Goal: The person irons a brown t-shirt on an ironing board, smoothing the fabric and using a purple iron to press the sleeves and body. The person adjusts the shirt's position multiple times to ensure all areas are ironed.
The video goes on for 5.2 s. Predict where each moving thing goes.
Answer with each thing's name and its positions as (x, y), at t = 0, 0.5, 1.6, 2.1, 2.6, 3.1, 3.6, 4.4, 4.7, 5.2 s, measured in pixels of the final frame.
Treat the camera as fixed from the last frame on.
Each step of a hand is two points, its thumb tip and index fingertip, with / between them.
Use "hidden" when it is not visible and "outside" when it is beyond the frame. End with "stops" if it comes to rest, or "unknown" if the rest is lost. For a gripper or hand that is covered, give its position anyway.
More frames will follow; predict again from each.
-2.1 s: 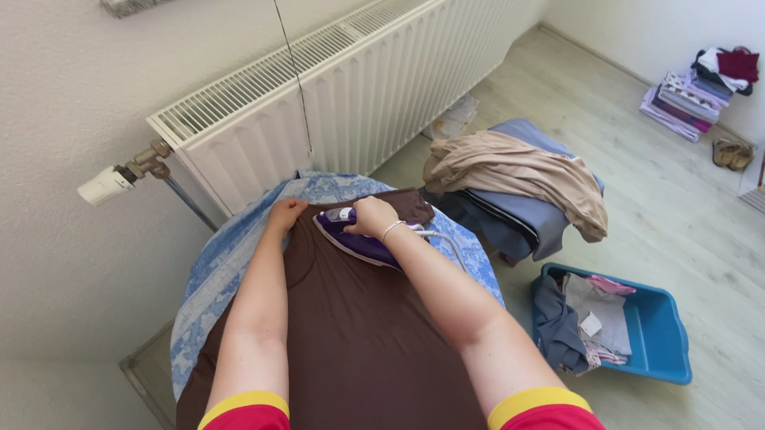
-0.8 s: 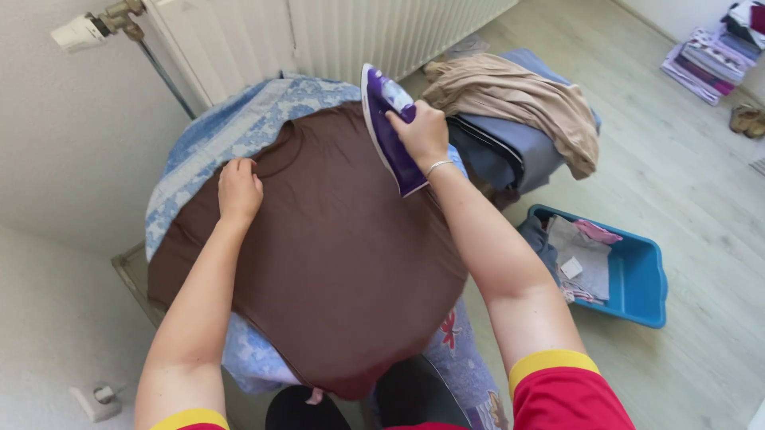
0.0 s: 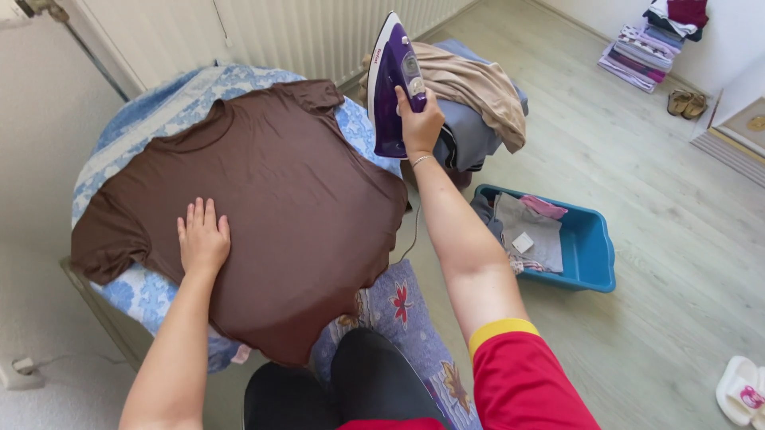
purple iron: (394, 90) (371, 80) (372, 100) stops
brown t-shirt: (263, 215) (263, 215) (255, 212) (249, 228) (222, 244) (230, 247) (240, 238) (232, 248) (226, 252) (227, 254)
left hand: (224, 218)/(210, 201) (228, 226)/(213, 207) (180, 252)/(183, 256) (42, 246)/(48, 248) (41, 263)/(22, 252) (217, 146)/(216, 134) (246, 114)/(244, 113) (227, 129)/(220, 138) (207, 151)/(207, 151) (175, 163)/(171, 160)
right hand: (397, 85)/(416, 92) (371, 87)/(389, 89) (369, 177)/(380, 165) (357, 166)/(366, 167) (330, 226)/(332, 232) (315, 135)/(312, 128) (296, 104)/(308, 105) (292, 137)/(309, 143) (300, 147)/(309, 150) (303, 153)/(321, 155)

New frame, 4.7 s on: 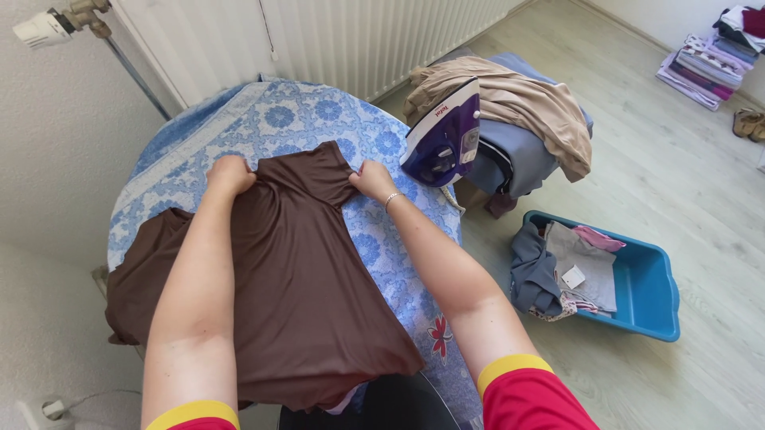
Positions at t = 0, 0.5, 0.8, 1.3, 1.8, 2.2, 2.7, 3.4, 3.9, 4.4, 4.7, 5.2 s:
purple iron: (445, 139) (445, 139) (445, 139) (445, 139) (445, 139) (445, 139) (445, 139) (410, 123) (350, 173) (335, 176) (320, 169) (313, 169)
brown t-shirt: (269, 287) (270, 289) (275, 291) (275, 290) (271, 289) (266, 288) (274, 270) (285, 286) (286, 291) (287, 291) (282, 297) (281, 298)
left hand: (252, 175)/(251, 174) (219, 189)/(214, 184) (262, 164)/(259, 167) (265, 158)/(259, 160) (277, 167)/(277, 156) (306, 214)/(293, 190) (314, 216)/(300, 193) (275, 157)/(269, 151) (285, 158)/(278, 159) (278, 152)/(274, 157) (270, 149)/(269, 153) (268, 152)/(261, 152)
right hand: (352, 176)/(360, 178) (355, 182)/(372, 184) (340, 146)/(351, 144) (338, 135)/(344, 136) (345, 173)/(365, 175) (355, 184)/(368, 188) (467, 157)/(503, 147) (410, 111)/(430, 116) (331, 165)/(352, 151) (320, 169)/(340, 154) (302, 159)/(324, 146) (295, 161)/(318, 146)

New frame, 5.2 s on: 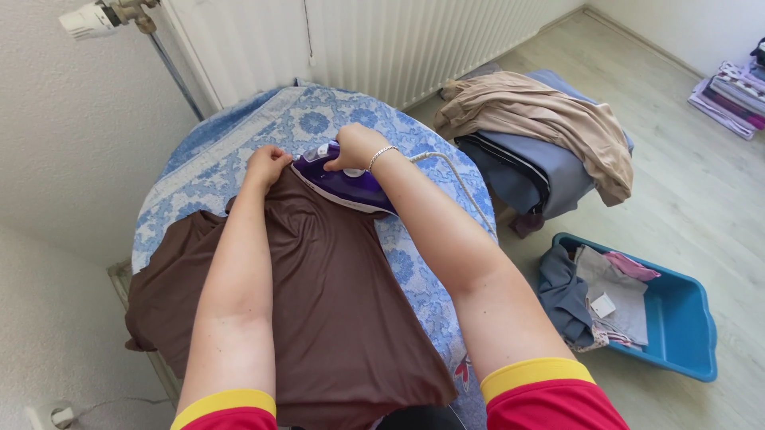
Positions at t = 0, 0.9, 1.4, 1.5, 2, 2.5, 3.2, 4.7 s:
purple iron: (342, 180) (356, 181) (361, 180) (360, 180) (372, 183) (376, 179) (369, 185) (349, 177)
right hand: (324, 171)/(347, 157) (336, 165)/(361, 158) (341, 160)/(367, 152) (343, 166)/(368, 155) (356, 171)/(378, 156) (359, 162)/(383, 155) (355, 181)/(373, 162) (333, 166)/(357, 153)

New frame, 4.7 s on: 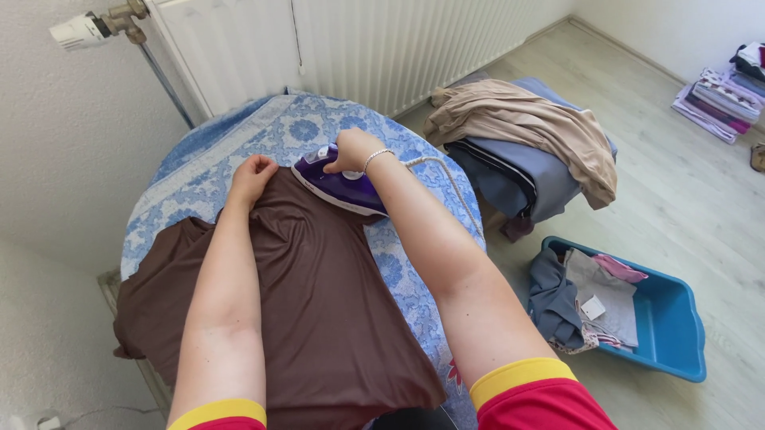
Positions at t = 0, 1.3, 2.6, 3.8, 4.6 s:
purple iron: (338, 183) (365, 182) (418, 106) (439, 122) (439, 122)
brown t-shirt: (287, 305) (288, 302) (287, 285) (297, 294) (313, 315)
left hand: (279, 166)/(276, 165) (279, 165)/(275, 164) (277, 163)/(275, 163) (179, 319)/(173, 337) (180, 315)/(178, 303)
right hand: (323, 172)/(347, 160) (351, 166)/(373, 152) (424, 118)/(437, 121) (385, 253)/(399, 245) (389, 211)/(410, 175)

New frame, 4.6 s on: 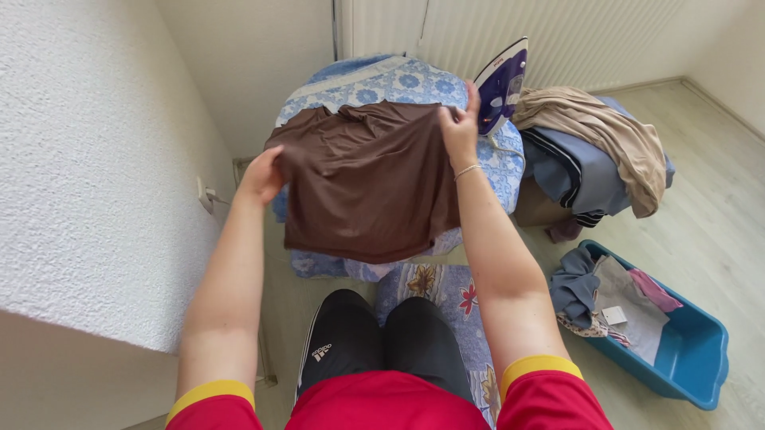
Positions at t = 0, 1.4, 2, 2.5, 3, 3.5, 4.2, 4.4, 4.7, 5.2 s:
brown t-shirt: (365, 179) (371, 100) (373, 96) (376, 104) (375, 103) stops
left hand: (288, 146)/(287, 145) (296, 43)/(306, 39) (348, 157)/(342, 134) (340, 155)/(322, 161) (332, 150)/(324, 154) (338, 155)/(330, 157) (346, 163)/(333, 164) (344, 166)/(335, 167) (340, 166)/(330, 167) (340, 163)/(329, 177)
right hand: (439, 114)/(460, 94) (416, 74)/(408, 71) (424, 108)/(432, 96) (376, 142)/(388, 152) (399, 136)/(403, 142) (373, 153)/(389, 157) (391, 150)/(402, 161) (379, 158)/(394, 152) (399, 159)/(401, 157) (400, 159)/(401, 161)

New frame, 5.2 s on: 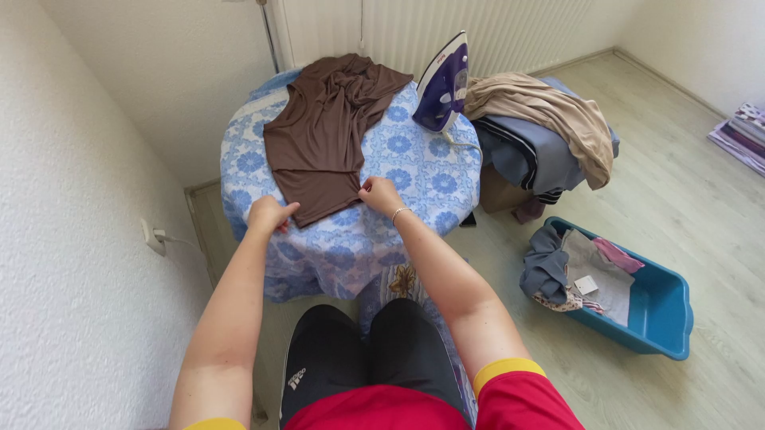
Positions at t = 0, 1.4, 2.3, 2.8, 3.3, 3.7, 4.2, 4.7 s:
purple iron: (442, 86) (442, 86) (442, 86) (442, 86) (442, 86) (453, 79) (455, 73) (402, 79)
brown t-shirt: (325, 131) (328, 128) (326, 125) (327, 125) (331, 130) (330, 138) (330, 141) (324, 149)
left hand: (298, 207)/(288, 223) (283, 177)/(275, 192) (286, 192)/(283, 199) (285, 193)/(270, 194) (283, 196)/(275, 198) (287, 180)/(280, 188) stops
right hand: (362, 193)/(363, 194) (355, 170)/(367, 179) (356, 188)/(366, 188) (361, 187)/(369, 185) (407, 153)/(416, 160) (446, 118)/(470, 113) (452, 107)/(461, 108) (414, 103)/(424, 88)

